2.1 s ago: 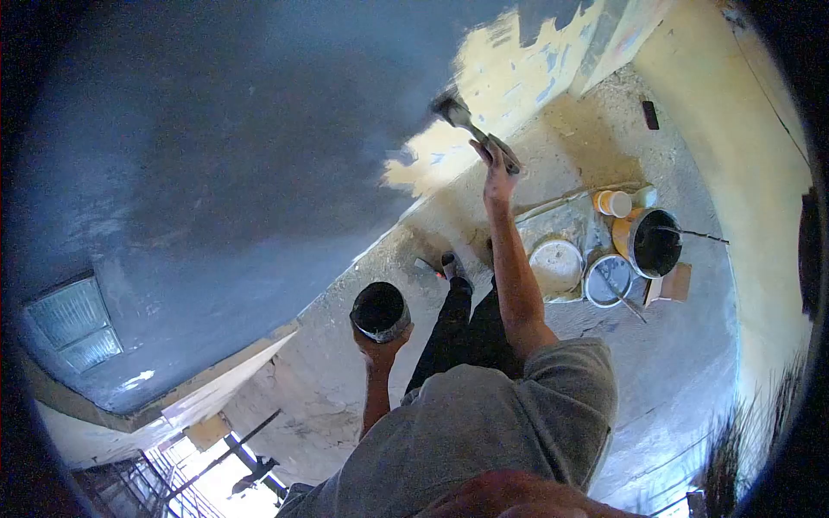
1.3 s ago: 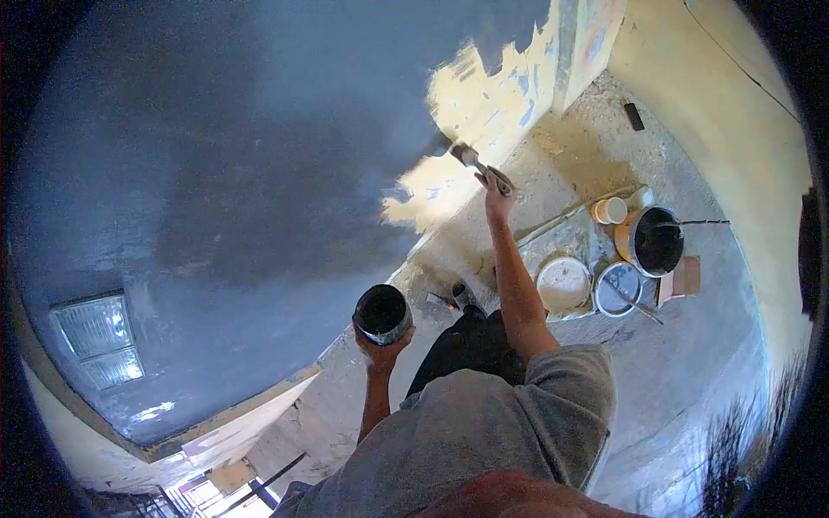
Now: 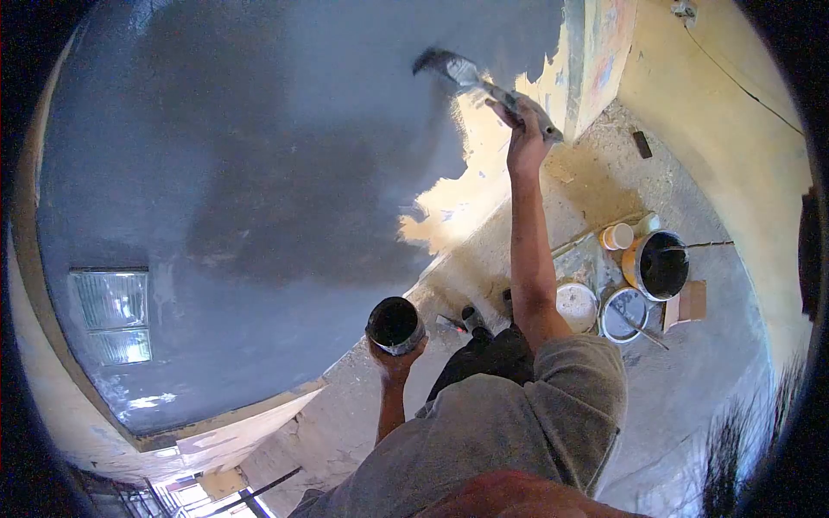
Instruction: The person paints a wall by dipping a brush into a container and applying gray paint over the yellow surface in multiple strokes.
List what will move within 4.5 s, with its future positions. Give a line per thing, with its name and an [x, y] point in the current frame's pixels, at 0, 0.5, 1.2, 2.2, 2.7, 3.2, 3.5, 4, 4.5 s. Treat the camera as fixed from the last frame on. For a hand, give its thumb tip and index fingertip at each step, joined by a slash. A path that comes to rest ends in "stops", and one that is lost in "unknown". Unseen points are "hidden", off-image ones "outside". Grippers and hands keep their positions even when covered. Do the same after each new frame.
paintbrush: [482, 85] [502, 176] [484, 114] [510, 77] [490, 90] [478, 59] [494, 140] [418, 83] [265, 159]
small paint can: [395, 328] [396, 331] [389, 333] [383, 331] [379, 329] [375, 329] [369, 339] [368, 337] [325, 381]
left hand: [422, 340]/[385, 321] [393, 341]/[384, 320] [417, 346]/[380, 323] [410, 341]/[373, 322] [409, 339]/[372, 320] [405, 340]/[370, 321] [396, 349]/[363, 329] [389, 354]/[361, 332] [345, 392]/[318, 377]
right hand: [524, 106]/[517, 99] [514, 171]/[512, 168] [511, 134]/[505, 128] [548, 113]/[532, 103] [528, 103]/[512, 104] [522, 75]/[516, 80] [514, 121]/[509, 128] [469, 98]/[463, 103] [295, 158]/[296, 160]

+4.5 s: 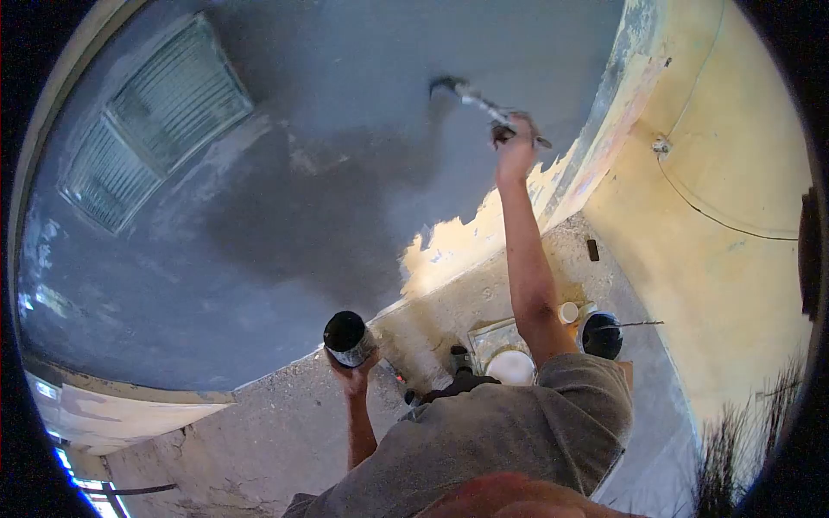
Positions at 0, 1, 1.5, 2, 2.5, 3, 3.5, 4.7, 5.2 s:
paintbrush: [487, 107] [406, 169] [432, 131] [417, 234] [282, 144] [405, 345] [415, 381] [423, 427] [354, 442]
small paint can: [348, 339] [300, 389] [298, 393] [313, 389] [300, 405] [294, 412] [321, 387] [367, 492] [287, 507]
left hand: [372, 353]/[338, 335] [319, 404]/[293, 386] [319, 407]/[289, 388] [330, 405]/[301, 381] [320, 418]/[292, 404] [312, 423]/[289, 409] [333, 400]/[311, 382] [390, 498]/[355, 490] [305, 513]/[281, 506]
right hand: [515, 119]/[507, 121] [433, 187]/[427, 183] [460, 141]/[453, 145] [434, 221]/[430, 224] [322, 175]/[319, 174] [405, 333]/[404, 333] [410, 377]/[415, 374] [423, 422]/[429, 426] [342, 440]/[354, 441]

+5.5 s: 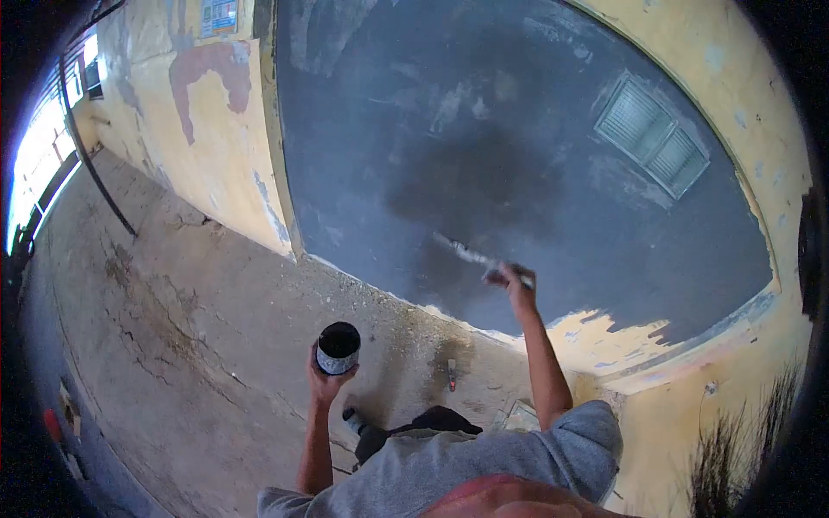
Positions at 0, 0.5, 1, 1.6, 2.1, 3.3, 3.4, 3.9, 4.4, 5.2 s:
paintbrush: [482, 259] [466, 86] [411, 62] [405, 46] [418, 38] [448, 69] [452, 55] [471, 27] outside [382, 182]
small paint can: [338, 350] [304, 260] [292, 193] [301, 191] [310, 197] [316, 199] [316, 201] [306, 197] [313, 195] [276, 198]
left hand: [356, 368]/[334, 343] [316, 276]/[300, 254] [294, 208]/[292, 189] [297, 206]/[301, 188] [304, 211]/[310, 195] [312, 216]/[317, 196] [312, 218]/[318, 198] [302, 213]/[307, 193] [309, 211]/[315, 193] [271, 211]/[278, 195]
right hand: [505, 267]/[497, 269] [469, 113]/[474, 99] [412, 75]/[414, 66] [405, 59]/[409, 49] [413, 52]/[415, 46] [455, 70]/[456, 70] [454, 60]/[456, 60] [467, 39]/[468, 39] [448, 10]/[448, 13] [383, 177]/[384, 185]

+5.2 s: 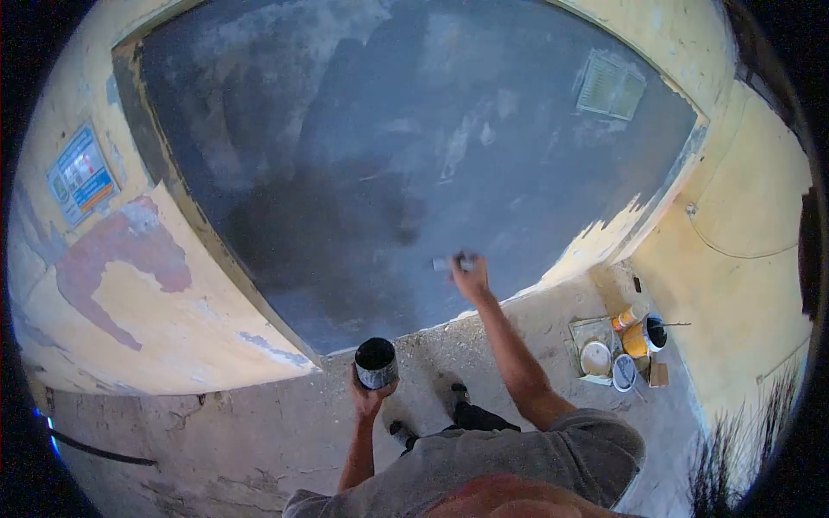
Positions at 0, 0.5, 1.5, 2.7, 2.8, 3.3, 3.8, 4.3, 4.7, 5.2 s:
paintbrush: [452, 263] [515, 348] hidden hidden hidden [629, 433] [679, 389] [706, 358] [683, 396] [720, 376]
small paint can: [376, 364] [420, 367] [622, 341] [575, 499] [579, 511] [646, 451] [684, 408] [683, 408] [680, 413] [692, 400]
left hand: [391, 381]/[371, 358] [438, 385]/[417, 360] [629, 362]/[613, 332] [591, 504]/[568, 493] [595, 516]/[572, 507] [655, 458]/[642, 445] [689, 419]/[679, 402] [689, 419]/[678, 403] [686, 424]/[676, 409] [695, 412]/[689, 394]
right hand: [452, 258]/[455, 264] [513, 350]/[516, 351] [588, 422]/[591, 422] [615, 450]/[616, 457] [621, 459]/[623, 466] [631, 428]/[632, 432] [691, 382]/[688, 387] [718, 365]/[715, 364] [684, 391]/[684, 389] [729, 371]/[727, 372]

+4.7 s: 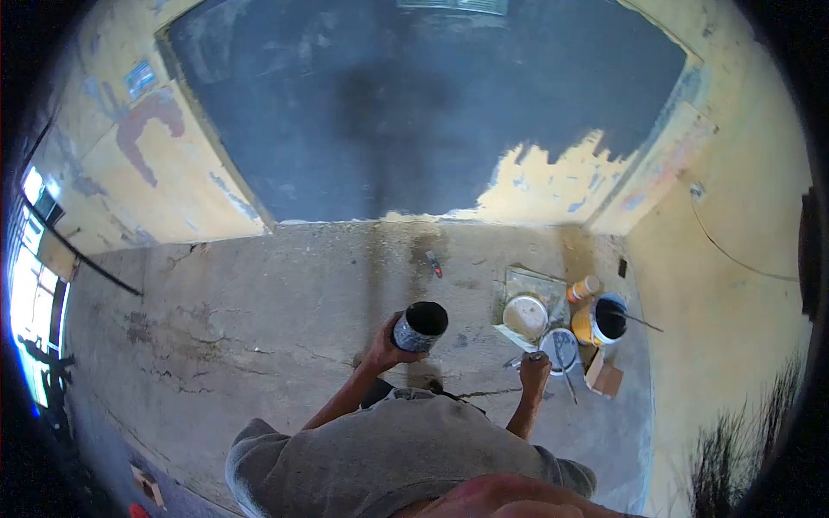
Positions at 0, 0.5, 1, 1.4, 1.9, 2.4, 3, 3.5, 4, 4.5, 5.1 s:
paintbrush: [525, 361] [570, 348] [540, 300] [460, 194] [370, 142] [431, 159] [562, 158] [574, 116] [573, 69] [574, 36] outside
small paint can: [420, 326] [459, 328] [429, 307] [366, 244] [352, 198] [418, 198] [530, 188] [533, 137] [532, 74] [536, 44] [534, 20]
left hand: [427, 357]/[418, 316] [461, 356]/[456, 313] [430, 332]/[417, 292] [373, 266]/[358, 236] [359, 215]/[349, 183] [427, 214]/[422, 184] [530, 203]/[529, 177] [533, 148]/[528, 128] [536, 84]/[525, 70] [545, 53]/[532, 44] [545, 29]/[530, 20]
right hand: [528, 355]/[533, 353] [595, 350]/[592, 354] [584, 309]/[607, 301] [515, 185]/[510, 182] [387, 117]/[409, 125] [420, 160]/[431, 156] [556, 156]/[565, 160] [584, 115]/[589, 120] [597, 73]/[599, 78] [599, 44]/[599, 48] [580, 11]/[583, 15]

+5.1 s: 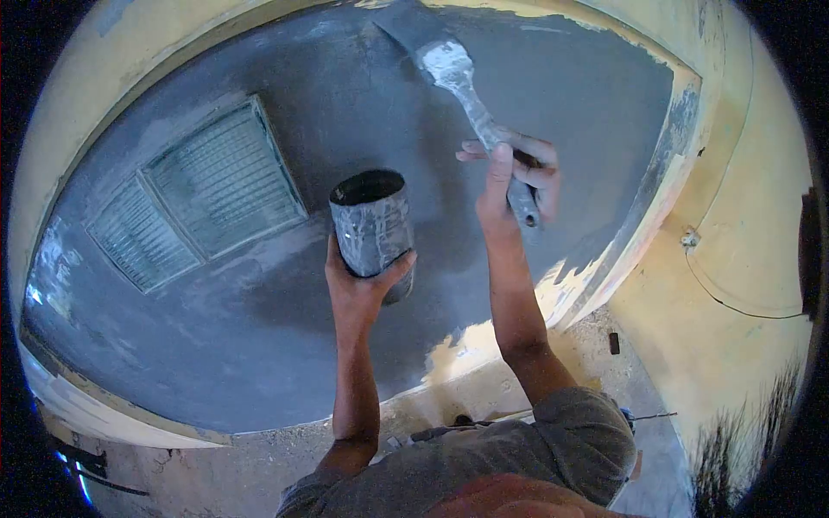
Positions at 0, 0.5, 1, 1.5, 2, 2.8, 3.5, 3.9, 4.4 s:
paintbrush: [466, 97] [413, 127] [548, 96] [433, 100] [528, 99] [611, 92] [654, 94] [502, 105] [423, 143]
small paint can: [372, 227] [360, 250] [358, 261] [354, 266] [370, 264] [417, 251] [444, 248] [430, 250] [419, 267]
left hand: [409, 255]/[362, 223] [394, 278]/[351, 249] [390, 287]/[349, 258] [386, 291]/[345, 265] [401, 289]/[363, 263] [445, 277]/[407, 250] [469, 276]/[437, 244] [452, 280]/[421, 247] [449, 285]/[421, 254]
right hand: [509, 154]/[521, 159] [434, 174]/[455, 184] [557, 131]/[556, 140] [463, 133]/[470, 147] [552, 119]/[546, 138] [629, 107]/[627, 116] [673, 108]/[668, 125] [526, 111]/[530, 140] [460, 165]/[464, 166]

